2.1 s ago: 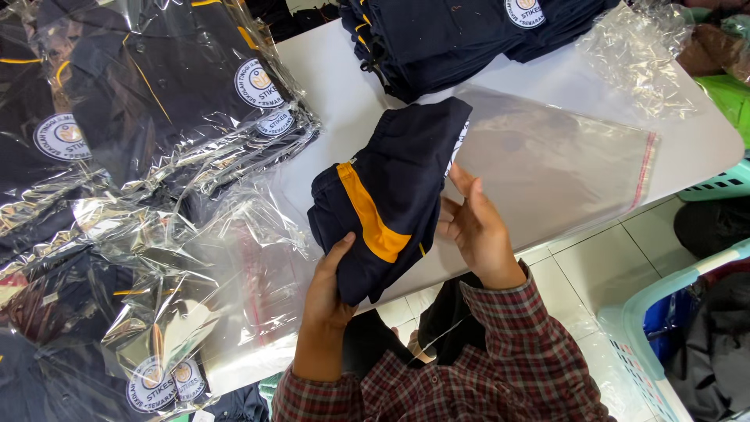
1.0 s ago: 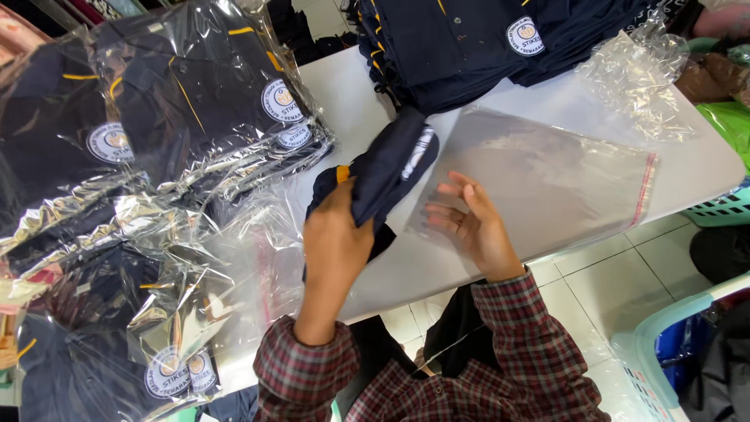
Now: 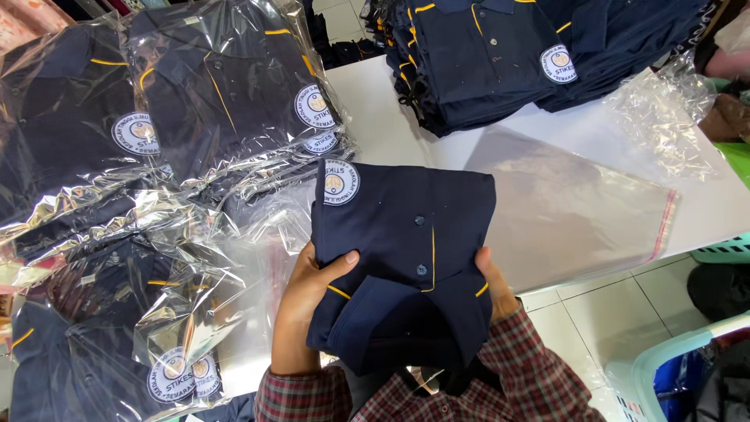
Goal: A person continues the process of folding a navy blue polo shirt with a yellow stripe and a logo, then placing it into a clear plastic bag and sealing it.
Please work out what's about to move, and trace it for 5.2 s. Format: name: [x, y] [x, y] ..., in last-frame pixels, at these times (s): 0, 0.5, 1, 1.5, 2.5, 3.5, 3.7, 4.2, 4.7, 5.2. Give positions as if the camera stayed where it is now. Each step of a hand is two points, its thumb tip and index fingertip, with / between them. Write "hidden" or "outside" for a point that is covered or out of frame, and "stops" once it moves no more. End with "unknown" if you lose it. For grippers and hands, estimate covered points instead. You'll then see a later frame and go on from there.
navy polo shirt with yellow stripe: [404, 258] [415, 260] [430, 257] [436, 245] [482, 261] [544, 270] [549, 263] [547, 278] [567, 273] [566, 266]
clear plastic bag: [246, 252] [246, 252] [246, 252] [246, 252] [255, 249] [365, 243] [380, 248] [390, 237] [404, 219] [423, 211]
left hand: [357, 262]/[349, 240] [363, 264]/[343, 227] [390, 282]/[378, 242] [418, 325]/[425, 277] [309, 268]/[309, 263] [372, 305]/[369, 317] [417, 354]/[423, 359] [373, 232]/[367, 251] [400, 237]/[394, 251] [440, 258]/[438, 247]
right hand: [482, 263]/[451, 254] [496, 260]/[461, 250] [439, 264]/[452, 240] [410, 280]/[421, 243] [474, 280]/[485, 245] [559, 278]/[553, 247] [569, 262]/[557, 249] [565, 275]/[558, 257] [575, 278]/[575, 260] [570, 260]/[561, 244]

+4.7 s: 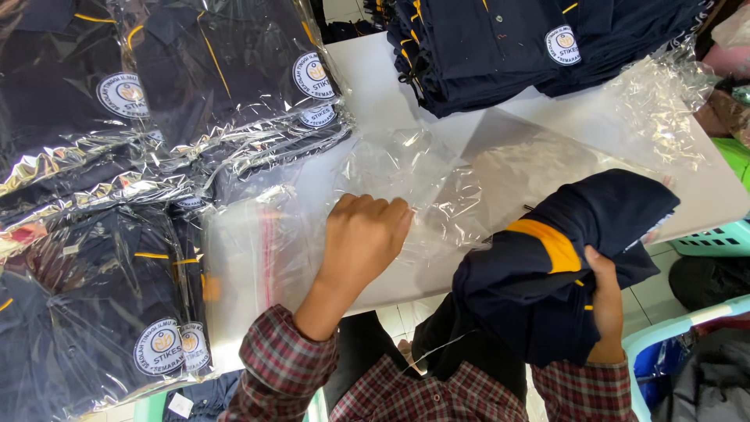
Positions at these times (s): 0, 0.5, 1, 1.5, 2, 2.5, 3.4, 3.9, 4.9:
navy polo shirt with yellow stripe: [560, 260] [564, 251] [559, 247] [556, 246] [547, 225] [523, 217] [495, 203] [496, 199] [478, 186]
clear plastic bag: [410, 193] [425, 185] [420, 170] [422, 171] [436, 182] [403, 194] [373, 192] [382, 195] [381, 172]
left hand: [401, 217]/[395, 230] [441, 239]/[440, 227] [490, 268]/[509, 255] [464, 260]/[471, 252] [500, 300]/[499, 292] [502, 304]/[487, 265] [469, 282]/[447, 250] [477, 275]/[454, 273] [454, 235]/[428, 218]
right hand: [569, 265]/[568, 248] [569, 243]/[560, 229] [585, 237]/[560, 224] [582, 236]/[548, 215] [587, 228]/[551, 203] [547, 218]/[510, 203] [511, 266]/[503, 251] [517, 248]/[525, 220] [507, 218]/[518, 196]

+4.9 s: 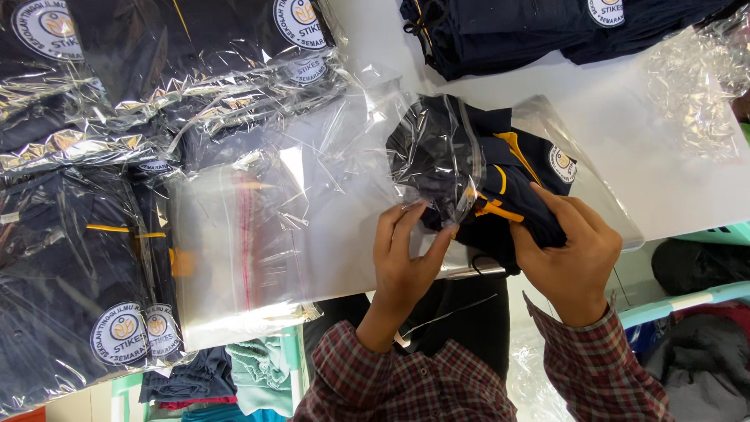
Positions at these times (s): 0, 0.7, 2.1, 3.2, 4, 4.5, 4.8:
navy polo shirt with yellow stripe: [486, 176] [473, 178] [460, 178] [423, 212] [418, 204] [415, 202] [427, 198]
clear plastic bag: [375, 158] [362, 155] [338, 153] [366, 139] [383, 140] stops
flat clear plastic bag with red strip: [580, 176] [580, 176] [580, 176] [534, 209] [549, 234] [625, 165] [612, 173]
left hand: [453, 230]/[427, 211] [413, 221]/[412, 224] [448, 267]/[434, 264] [459, 165]/[443, 130] [479, 274]/[520, 258] [486, 269]/[527, 257] [500, 250]/[503, 219]
right hand: [516, 216]/[532, 193] [415, 248]/[466, 190] [529, 163]/[541, 131] [563, 230]/[591, 230] [606, 240]/[612, 262] [715, 146]/[730, 161] [703, 166]/outside

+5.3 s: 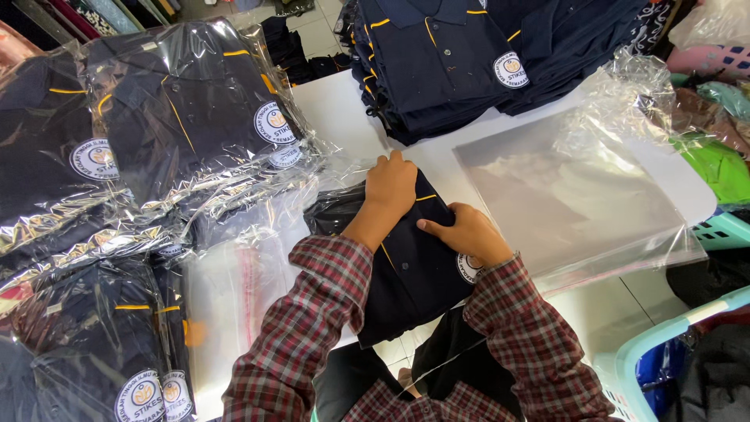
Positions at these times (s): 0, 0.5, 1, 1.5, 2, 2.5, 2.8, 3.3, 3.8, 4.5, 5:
navy polo shirt with yellow stripe: [396, 256] [391, 256] [400, 262] [397, 261] [401, 257] [399, 253] [394, 254] [386, 246] [392, 251] [395, 238] [394, 182]
clear plastic bag: [352, 193] [346, 193] [371, 195] [368, 195] [369, 195] [369, 198] [373, 194] [372, 195] [388, 208] [385, 198] [391, 208]
left hand: [410, 185]/[403, 185] [426, 199]/[427, 191] [365, 214]/[366, 211] [293, 212]/[287, 216] [335, 276]/[328, 231] [332, 302]/[344, 274] [452, 321]/[472, 295] [458, 279]/[463, 262] [438, 342]/[424, 311] [343, 256]/[341, 249] [311, 219]/[312, 216]
right hand: [416, 232]/[439, 227] [419, 232]/[430, 219] [437, 251]/[461, 233] [436, 256]/[462, 232] [406, 329]/[378, 293] [391, 341]/[371, 294] [462, 205]/[460, 194] [459, 228]/[458, 225] [478, 290]/[479, 251] [462, 233]/[468, 225] [481, 157]/[482, 154]

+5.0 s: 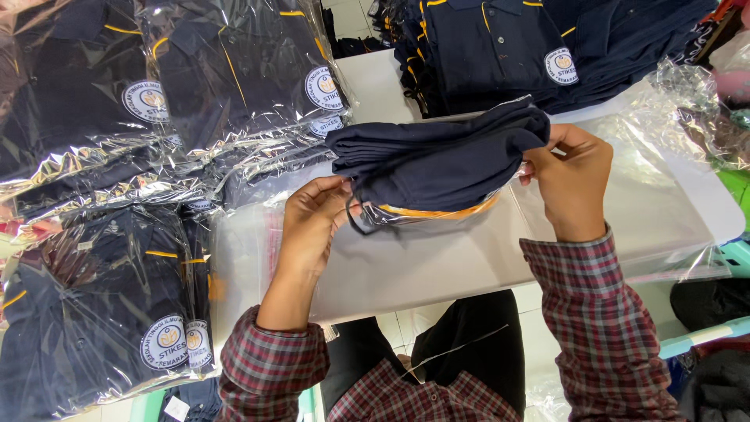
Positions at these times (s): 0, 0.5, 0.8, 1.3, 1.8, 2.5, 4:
navy polo shirt with yellow stripe: [436, 164] [437, 164] [438, 176] [423, 183] [426, 185] [432, 268] [429, 262]
clear plastic bag: [436, 188] [437, 164] [438, 159] [429, 170] [430, 171] [428, 257] [426, 251]
left hand: [350, 191]/[349, 188] [336, 184]/[334, 183] [317, 169]/[318, 163] [297, 183]/[316, 175] [376, 208]/[346, 156] [365, 219]/[355, 182] [327, 171]/[329, 168]
right hand: [526, 150]/[528, 146] [550, 89]/[550, 93] [586, 76]/[573, 69] [492, 152]/[508, 110] [508, 121]/[501, 112] [494, 186]/[488, 169] [487, 157]/[476, 155]

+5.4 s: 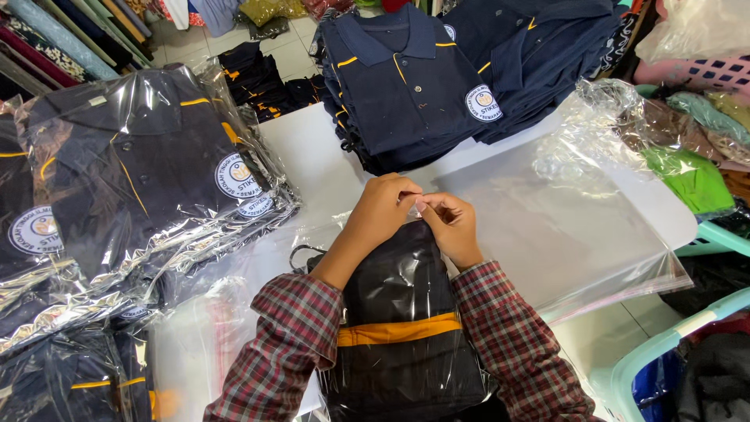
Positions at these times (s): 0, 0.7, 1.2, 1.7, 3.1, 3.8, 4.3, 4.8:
left hand: [418, 199]/[422, 196] [411, 195]/[416, 198] [344, 190]/[346, 193] [307, 192]/[313, 207] [195, 296]/[168, 306] [399, 285]/[381, 245] [399, 287]/[373, 244] [360, 262]/[341, 257]

